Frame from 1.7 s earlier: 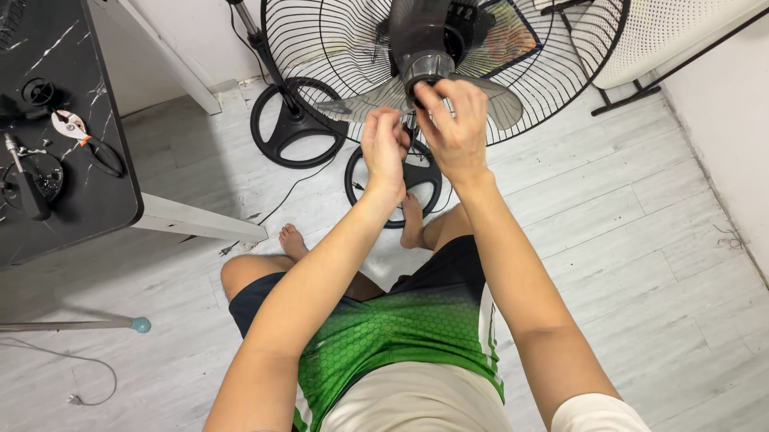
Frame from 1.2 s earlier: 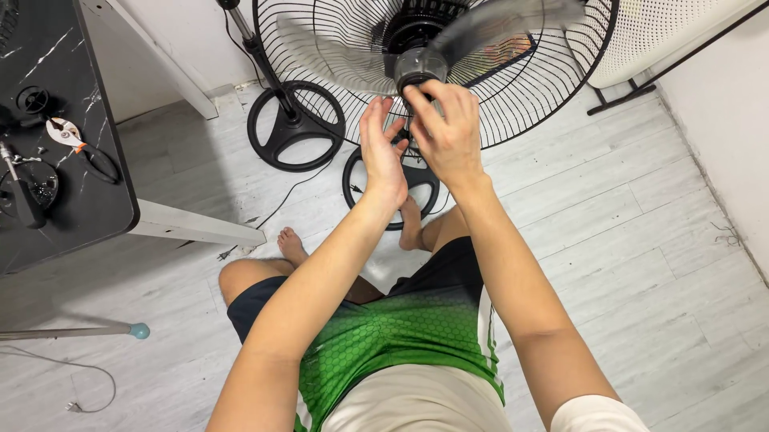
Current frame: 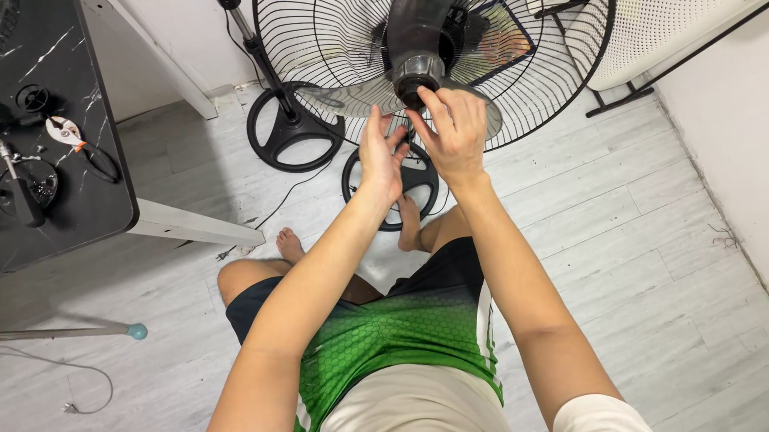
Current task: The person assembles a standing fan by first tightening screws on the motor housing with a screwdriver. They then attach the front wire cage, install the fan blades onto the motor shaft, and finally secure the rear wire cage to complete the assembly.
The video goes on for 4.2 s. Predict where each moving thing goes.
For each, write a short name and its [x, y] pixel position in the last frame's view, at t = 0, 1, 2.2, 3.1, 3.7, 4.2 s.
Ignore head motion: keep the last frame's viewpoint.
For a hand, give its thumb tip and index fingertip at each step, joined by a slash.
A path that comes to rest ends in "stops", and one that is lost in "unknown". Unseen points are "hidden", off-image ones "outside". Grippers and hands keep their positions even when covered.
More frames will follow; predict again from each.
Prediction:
translucent grey fan blade: [417, 70] [425, 66] [403, 60] [440, 95] stops
black blade cap nut: [416, 90] [421, 87] [402, 76] [442, 106] stops
left hand: [374, 109]/[386, 110] [372, 65]/[385, 61] [386, 50]/[384, 52] [232, 150]/[217, 131] [148, 159]/[90, 138] [105, 139]/[52, 115]
right hand: [410, 111]/[423, 87] [402, 93]/[432, 89] [414, 93]/[426, 81] [218, 174]/[211, 134] [154, 175]/[129, 129] [135, 120]/[145, 102]

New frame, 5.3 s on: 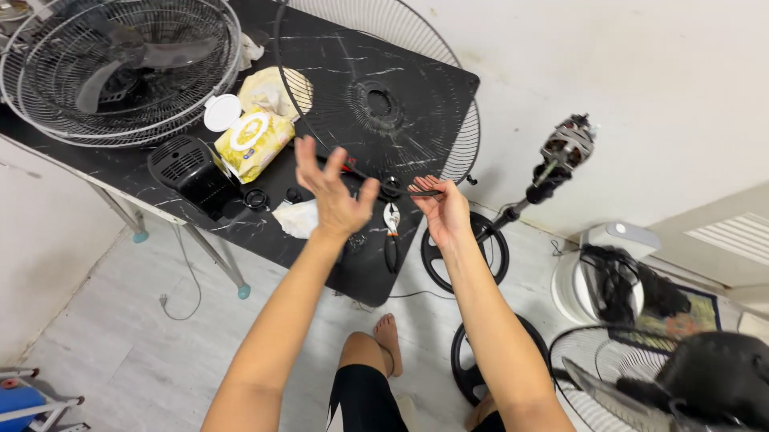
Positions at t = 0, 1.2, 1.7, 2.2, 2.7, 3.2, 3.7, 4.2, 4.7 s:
black wire front fan cage: [379, 104] [551, 345] outside outside outside outside outside outside [725, 415]
black standing fan with rear cage: [697, 382] [697, 382] [697, 382] [697, 382] [697, 382] [728, 357] [734, 366] [740, 369] [720, 345]
right hand: [439, 183]/[427, 178] [760, 412]/[741, 394] outside outside outside outside outside outside outside

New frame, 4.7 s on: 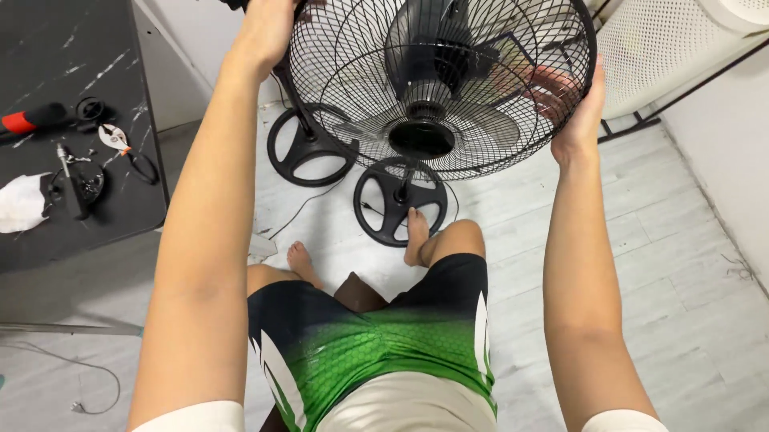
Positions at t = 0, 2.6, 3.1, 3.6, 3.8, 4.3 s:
black standing fan with rear cage: [442, 60] [432, 73] [435, 77] [451, 74] stops
right hand: [605, 62]/[553, 63] [521, 147]/[478, 129] [508, 143]/[479, 129] [417, 167]/[392, 158] [393, 162]/[371, 149] [397, 168]/[380, 159]

